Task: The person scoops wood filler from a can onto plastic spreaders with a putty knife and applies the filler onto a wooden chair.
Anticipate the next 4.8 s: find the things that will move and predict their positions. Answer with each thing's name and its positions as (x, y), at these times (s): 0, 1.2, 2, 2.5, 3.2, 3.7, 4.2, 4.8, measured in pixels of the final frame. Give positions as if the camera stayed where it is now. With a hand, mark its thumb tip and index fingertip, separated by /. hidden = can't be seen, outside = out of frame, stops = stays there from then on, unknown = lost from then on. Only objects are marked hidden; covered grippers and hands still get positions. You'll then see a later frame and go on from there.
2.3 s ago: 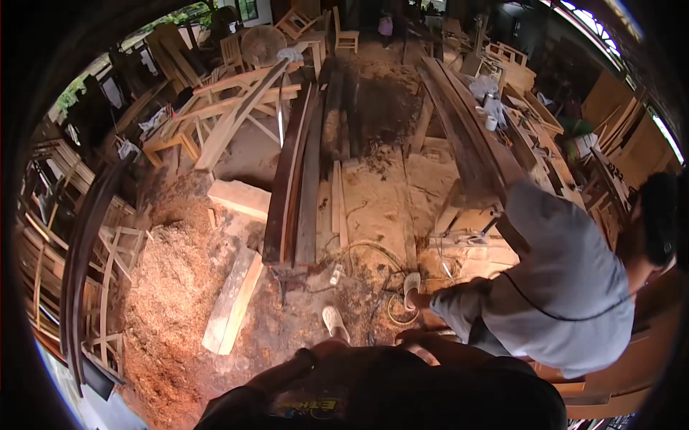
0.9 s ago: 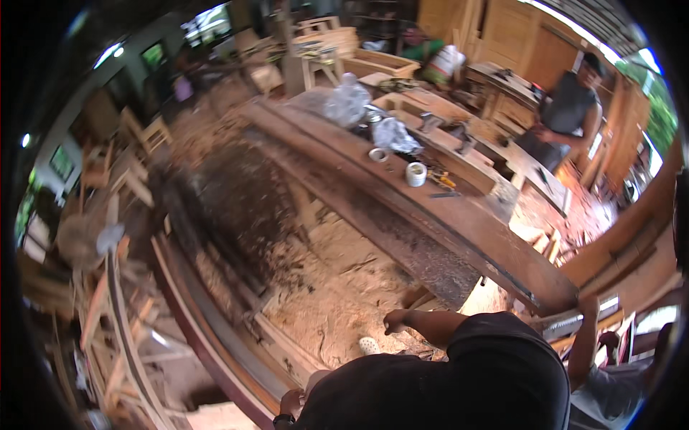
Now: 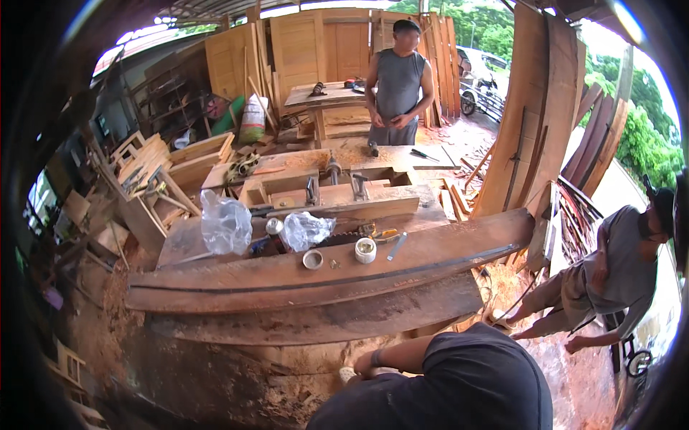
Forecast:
left hand: (306, 411)/(307, 409) (212, 398)/(216, 398) (208, 399)/(213, 400) (210, 400)/(213, 401) (189, 366)/(190, 362) (151, 372)/(152, 368) (110, 384)/(108, 379) (85, 346)/(84, 342)
right hand: (360, 380)/(360, 373) (288, 382)/(289, 375) (273, 382)/(276, 376) (290, 386)/(292, 382) (199, 369)/(202, 372) (153, 371)/(158, 375) (104, 375)/(111, 380) (87, 342)/(92, 349)

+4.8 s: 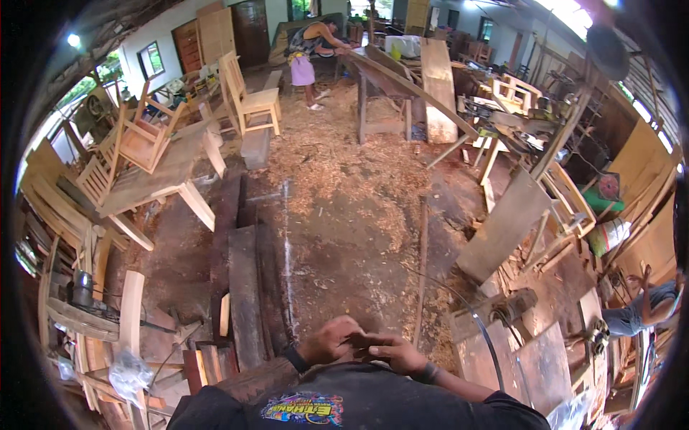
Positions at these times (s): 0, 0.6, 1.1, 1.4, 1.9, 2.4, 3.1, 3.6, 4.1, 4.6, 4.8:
left hand: (354, 340)/(362, 332) (322, 220)/(325, 213) (298, 157)/(298, 158) (318, 138)/(318, 138) (342, 116)/(340, 116) (327, 97)/(328, 96) (347, 71)/(347, 71) (333, 73)/(334, 72) (279, 74)/(277, 75) (256, 78)/(257, 79) (250, 75)/(251, 77)
right hand: (370, 348)/(357, 339) (335, 220)/(324, 220) (303, 165)/(296, 167) (322, 144)/(316, 144) (349, 112)/(340, 116) (330, 93)/(325, 99) (345, 77)/(344, 79) (340, 71)/(335, 76) (285, 72)/(279, 77) (258, 71)/(255, 73) (247, 65)/(245, 64)

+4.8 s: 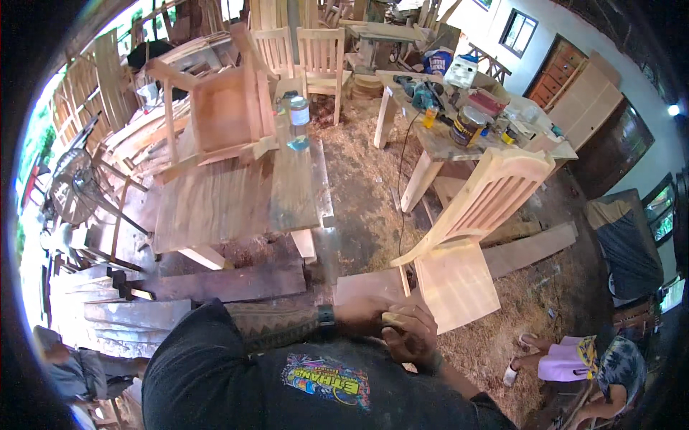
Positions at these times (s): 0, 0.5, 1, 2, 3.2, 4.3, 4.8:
left hand: (395, 314)/(403, 313) (448, 271)/(453, 269) (435, 193)/(447, 197) (328, 85)/(328, 82) (340, 41)/(308, 31) (256, 57)/(253, 41) (306, 66)/(275, 57)
right hand: (384, 324)/(389, 311) (457, 259)/(461, 243) (420, 169)/(425, 160) (313, 71)/(311, 69) (311, 73)/(295, 80) (319, 63)/(306, 58) (297, 66)/(278, 57)

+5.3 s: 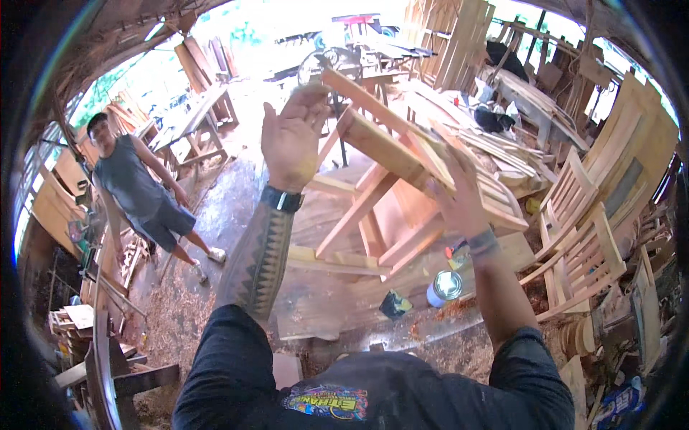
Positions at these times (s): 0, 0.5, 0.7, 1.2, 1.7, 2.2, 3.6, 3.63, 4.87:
small metal can of wood filler: (444, 288) (444, 288) (444, 288) (444, 288) (444, 288) (444, 288) (440, 282) (439, 282) (528, 243)
left hand: (257, 101)/(313, 80) (383, 98)/(375, 118) (377, 103)/(365, 124) (377, 105)/(372, 117) (394, 109)/(382, 123) (348, 101)/(361, 92) (326, 101)/(334, 92) (326, 102)/(334, 93) (274, 206)/(258, 199)
right hand: (433, 180)/(443, 147) (430, 153)/(430, 150) (425, 149)/(419, 153) (426, 151)/(420, 152) (432, 171)/(436, 154) (411, 147)/(405, 147) (437, 289)/(437, 272) (437, 288)/(437, 271) (507, 262)/(507, 244)

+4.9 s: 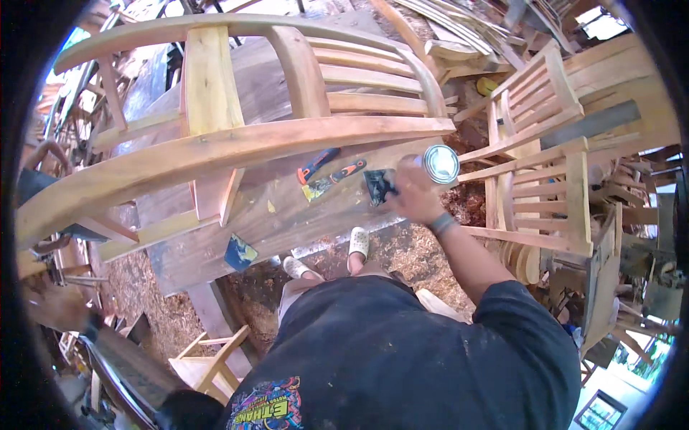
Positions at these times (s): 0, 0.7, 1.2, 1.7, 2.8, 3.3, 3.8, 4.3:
dark blue plastic spreader: (378, 186) (378, 186) (368, 198) (371, 193) (275, 265) (243, 279) (275, 245) (260, 245)
left hand: (55, 281)/(48, 277) (240, 255)/(226, 270) (253, 250)/(244, 260) (270, 266)/(273, 268) (289, 263)/(280, 249) (245, 282)/(230, 259) (252, 274)/(241, 252) (256, 274)/(252, 249)
right hand: (394, 193)/(394, 165) (384, 210)/(371, 180) (389, 208)/(375, 183) (378, 212)/(367, 178) (286, 233)/(289, 237) (259, 258)/(257, 251) (281, 233)/(284, 226) (270, 232)/(274, 226)

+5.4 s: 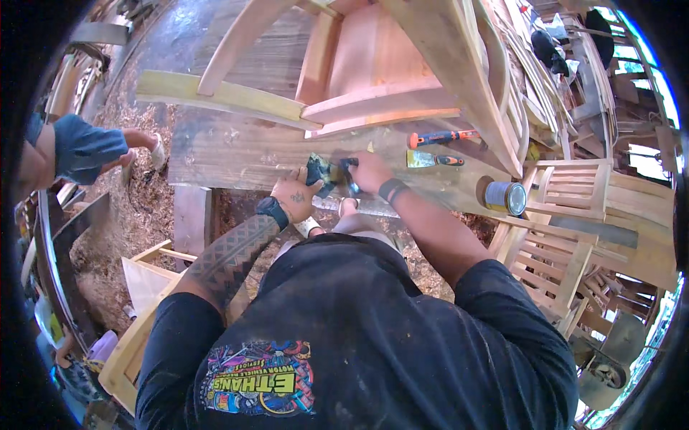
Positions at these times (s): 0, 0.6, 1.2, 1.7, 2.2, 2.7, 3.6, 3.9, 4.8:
dark blue plastic spreader: (347, 175) (336, 172) (335, 174) (341, 175) (332, 176) (324, 176) (330, 175) (326, 174) (324, 171)
left hand: (310, 204)/(319, 180) (309, 204)/(321, 181) (310, 202)/(324, 184) (304, 197)/(320, 185) (303, 202)/(316, 191) (300, 203)/(308, 192) (302, 204)/(306, 190) (299, 199)/(304, 190) (301, 203)/(310, 187)
right hand: (351, 164)/(351, 161) (342, 161)/(342, 153) (342, 166)/(341, 160) (347, 173)/(345, 169) (334, 174)/(332, 171) (328, 174)/(327, 169) (331, 161)/(336, 156) (331, 162)/(335, 157) (321, 157)/(317, 149)

